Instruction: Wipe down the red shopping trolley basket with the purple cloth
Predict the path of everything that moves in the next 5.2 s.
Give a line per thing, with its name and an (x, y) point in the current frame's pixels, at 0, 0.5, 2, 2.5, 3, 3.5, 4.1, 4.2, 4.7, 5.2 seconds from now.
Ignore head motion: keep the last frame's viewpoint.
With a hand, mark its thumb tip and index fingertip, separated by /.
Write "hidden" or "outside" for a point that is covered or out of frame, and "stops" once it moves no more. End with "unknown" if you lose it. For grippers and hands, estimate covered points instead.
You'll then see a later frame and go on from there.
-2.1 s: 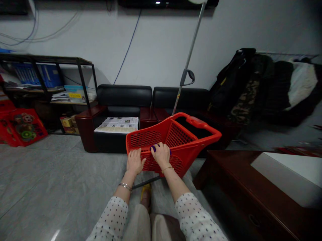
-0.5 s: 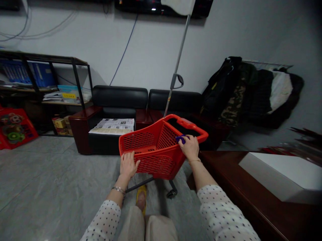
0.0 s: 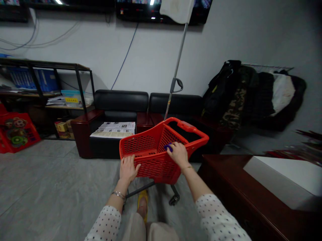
purple cloth: (169, 148) (150, 153) (175, 145) (156, 151) (151, 152) (169, 146) (175, 143) (163, 148) (175, 143) (170, 145)
right hand: (168, 148)/(169, 147) (149, 153)/(151, 152) (172, 145)/(173, 144) (157, 150)/(159, 150) (151, 150)/(154, 151) (166, 145)/(168, 145) (172, 143)/(174, 143) (161, 147)/(164, 147) (173, 142)/(175, 142) (167, 145)/(169, 145)

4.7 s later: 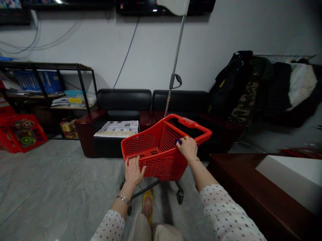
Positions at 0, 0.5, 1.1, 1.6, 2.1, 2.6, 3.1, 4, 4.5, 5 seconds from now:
purple cloth: (179, 142) (174, 144) (169, 147) (153, 152) (160, 150) (177, 143) (179, 143) (160, 150) (174, 142) (180, 140)
right hand: (177, 141)/(180, 142) (171, 144)/(174, 145) (167, 146)/(169, 146) (153, 151)/(156, 151) (159, 148)/(163, 149) (175, 143)/(178, 143) (176, 143)/(178, 143) (161, 148)/(162, 145) (173, 142)/(174, 143) (178, 140)/(180, 140)

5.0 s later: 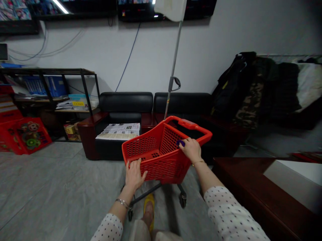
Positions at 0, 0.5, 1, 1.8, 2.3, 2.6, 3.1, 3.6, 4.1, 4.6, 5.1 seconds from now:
purple cloth: (181, 143) (151, 158) (159, 158) (155, 158) (161, 157) (174, 152) (153, 160) (166, 154) (184, 147) (177, 151) (156, 159)
right hand: (179, 143)/(181, 143) (153, 156)/(156, 156) (160, 155)/(163, 155) (155, 157)/(158, 157) (161, 155)/(164, 156) (173, 153)/(175, 153) (153, 160)/(155, 159) (166, 152)/(169, 153) (183, 147)/(185, 147) (174, 151)/(177, 151) (155, 158)/(158, 157)

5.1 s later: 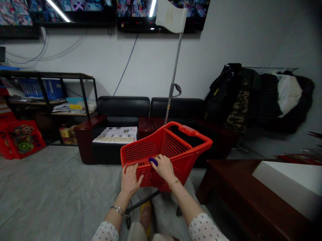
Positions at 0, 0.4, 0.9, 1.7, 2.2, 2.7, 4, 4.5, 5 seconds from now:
red shopping trolley: (161, 157) (161, 157) (161, 156) (162, 156) (160, 156) (161, 157) (166, 163) (167, 164) (170, 167)
purple cloth: (153, 161) (172, 153) (181, 149) (177, 150) (177, 150) (152, 162) (176, 171) (182, 170) (191, 195)
left hand: (142, 174)/(139, 164) (143, 173)/(139, 163) (142, 174)/(139, 164) (143, 173)/(140, 163) (140, 174)/(138, 163) (142, 174)/(139, 163) (154, 181)/(153, 177) (166, 191)/(161, 183) (173, 191)/(170, 181)
right hand: (153, 160)/(156, 160) (170, 152)/(172, 153) (180, 149)/(181, 149) (175, 150)/(178, 150) (174, 151)/(177, 151) (151, 161)/(153, 160) (173, 170)/(174, 168) (182, 173)/(179, 169) (192, 194)/(187, 188)

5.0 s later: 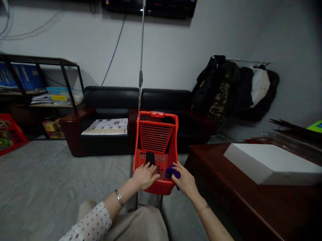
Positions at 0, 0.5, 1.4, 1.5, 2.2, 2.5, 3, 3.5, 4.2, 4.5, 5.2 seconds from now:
red shopping trolley: (156, 153) (157, 152) (151, 151) (150, 151) (138, 149) (137, 149) (135, 149) (137, 148) (143, 152) stops
purple cloth: (173, 173) (180, 169) (176, 169) (172, 171) (165, 164) (163, 166) (163, 166) (160, 172) (182, 162) (145, 152) (136, 147)
left hand: (157, 172)/(155, 164) (157, 159)/(155, 155) (159, 161)/(157, 156) (159, 161)/(157, 156) (140, 153)/(142, 147) (138, 153)/(140, 148) (139, 154)/(139, 147) (143, 155)/(141, 147) (115, 138)/(111, 131) (115, 140)/(111, 134) (123, 138)/(120, 136)
right hand: (173, 173)/(170, 168) (181, 173)/(179, 167) (174, 164)/(175, 165) (170, 166)/(171, 167) (164, 164)/(165, 159) (162, 162)/(162, 161) (164, 164)/(163, 163) (158, 173)/(159, 168) (183, 160)/(183, 158) (148, 152)/(148, 150) (137, 145)/(138, 144)

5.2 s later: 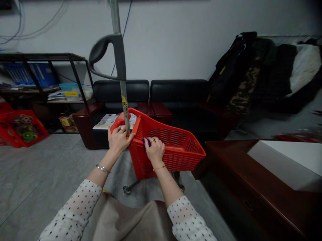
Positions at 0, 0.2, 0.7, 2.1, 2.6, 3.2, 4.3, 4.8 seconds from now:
purple cloth: (147, 143) (160, 145) (151, 143) (168, 148) (167, 147) (160, 146) (191, 150) (153, 144)
left hand: (133, 133)/(130, 132) (132, 133)/(130, 132) (133, 133)/(130, 127) (131, 134)/(122, 123) (130, 133)/(121, 123) stops
right hand: (148, 141)/(149, 140) (161, 145)/(160, 142) (153, 141)/(152, 138) (168, 145)/(169, 144) (161, 144)/(162, 142) (163, 144)/(163, 143) (191, 146)/(190, 146) (154, 143)/(155, 141)

